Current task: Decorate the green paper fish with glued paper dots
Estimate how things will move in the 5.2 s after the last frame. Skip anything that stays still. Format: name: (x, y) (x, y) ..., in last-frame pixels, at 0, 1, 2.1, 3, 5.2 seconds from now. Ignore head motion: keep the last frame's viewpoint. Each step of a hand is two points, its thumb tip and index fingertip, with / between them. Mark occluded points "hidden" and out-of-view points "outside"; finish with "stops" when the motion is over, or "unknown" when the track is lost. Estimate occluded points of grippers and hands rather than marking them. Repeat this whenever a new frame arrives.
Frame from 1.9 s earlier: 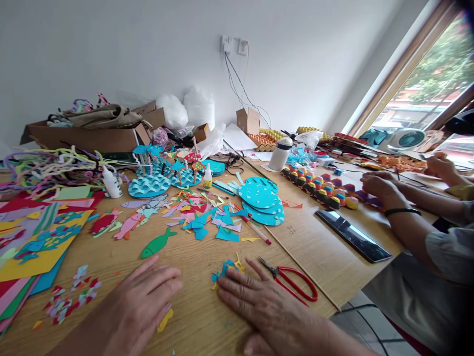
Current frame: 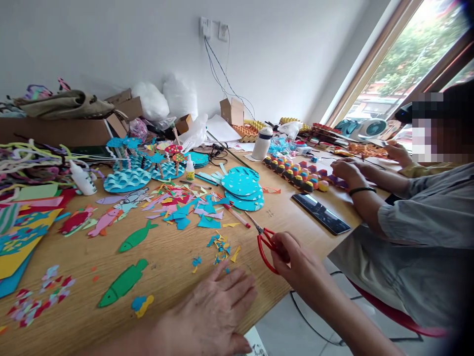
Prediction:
red-handled scissors: (267, 243) (278, 236) (281, 239) stops
glue bottle with yellow label: (190, 169) (190, 169) (190, 169) (190, 169) (179, 169)
pile of small blue and yellow paper scraps: (221, 249) (223, 251) (217, 262) (226, 255) (226, 250)
left hand: (257, 349)/(261, 291) (197, 279)/(211, 255) (152, 294)/(179, 283) (99, 313)/(120, 302) (125, 276)/(136, 259)
right hand: (276, 251)/(270, 251) (282, 237)/(284, 244) (217, 283)/(211, 257) (236, 293)/(225, 250) (176, 177)/(182, 173)

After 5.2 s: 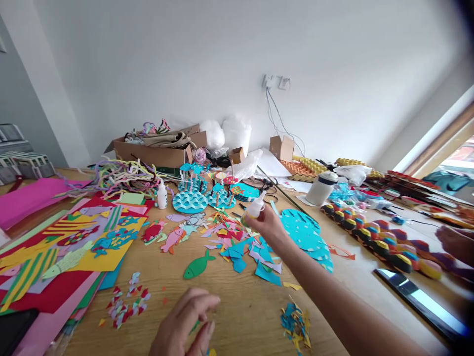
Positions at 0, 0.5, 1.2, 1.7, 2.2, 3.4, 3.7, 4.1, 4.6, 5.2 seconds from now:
glue bottle with yellow label: (253, 211) (221, 316) (250, 284) (199, 292) (197, 297) (193, 295) (196, 298) (195, 300) (194, 305) (206, 288)
left hand: (204, 318)/(217, 303) (230, 319)/(232, 295) outside/(178, 337) outside/(184, 334) stops
right hand: (245, 215)/(248, 210) (230, 335)/(218, 308) (249, 290)/(246, 267) (188, 308)/(197, 292) (184, 316)/(193, 300) (180, 320)/(184, 294) (183, 318)/(188, 297) (181, 316)/(192, 305) (181, 318)/(192, 311) (197, 301)/(200, 284)

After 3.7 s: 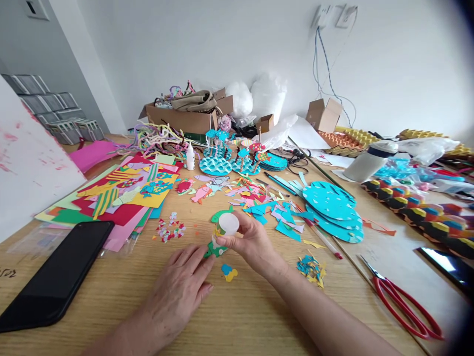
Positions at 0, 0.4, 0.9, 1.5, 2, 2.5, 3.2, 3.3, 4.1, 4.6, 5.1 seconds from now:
glue bottle with yellow label: (225, 227) (224, 229) (223, 233) (234, 221) (241, 217) (229, 228) (224, 230) (224, 231) (225, 231) (223, 230) (221, 230)
right hand: (215, 239)/(218, 228) (213, 238)/(221, 234) (213, 240)/(221, 239) (226, 229)/(228, 221) (235, 224)/(236, 212) (219, 239)/(225, 231) (213, 238)/(217, 233) (213, 238)/(218, 233) (215, 240)/(221, 232) (212, 241)/(217, 232) (210, 241)/(216, 231)

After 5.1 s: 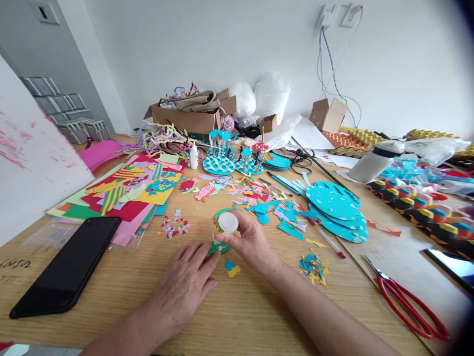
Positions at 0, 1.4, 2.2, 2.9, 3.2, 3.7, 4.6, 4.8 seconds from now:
glue bottle with yellow label: (225, 226) (231, 225) (230, 236) (237, 224) (234, 226) stops
right hand: (215, 236)/(220, 228) (220, 232)/(231, 229) (220, 249)/(224, 235) (231, 234)/(232, 226) (227, 237)/(230, 226) (223, 238)/(229, 235) (223, 236)/(229, 232) (224, 235)/(228, 228)

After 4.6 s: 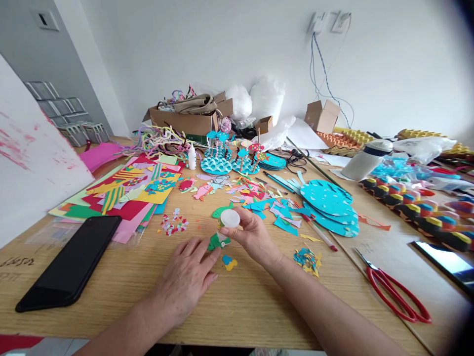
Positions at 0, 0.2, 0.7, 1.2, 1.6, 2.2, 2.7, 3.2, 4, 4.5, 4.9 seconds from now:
glue bottle with yellow label: (227, 222) (228, 222) (234, 216) (232, 221) (228, 224) (227, 223) (229, 222) (222, 224) (223, 222) (220, 225) (224, 225)
right hand: (220, 231)/(226, 227) (221, 229)/(225, 223) (227, 222)/(231, 214) (223, 229)/(229, 226) (219, 231)/(227, 229) (218, 230)/(227, 229) (219, 230)/(226, 228) (214, 230)/(221, 227) (213, 229)/(220, 225) (211, 229)/(218, 226) (215, 233)/(221, 229)

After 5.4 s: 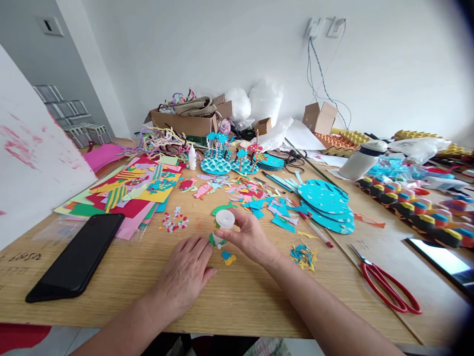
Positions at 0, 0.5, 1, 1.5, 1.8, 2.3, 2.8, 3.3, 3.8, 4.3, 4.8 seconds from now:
glue bottle with yellow label: (223, 223) (225, 221) (226, 222) (228, 221) (233, 218) (232, 220) (232, 222) (231, 219) (230, 217) (227, 215) (223, 220)
right hand: (214, 231)/(220, 227) (215, 230)/(222, 225) (217, 231)/(224, 227) (220, 228)/(227, 224) (224, 223)/(229, 219) (223, 228)/(228, 225) (223, 229)/(228, 226) (222, 227)/(228, 225) (221, 224)/(227, 219) (219, 222)/(226, 217) (214, 227)/(221, 222)

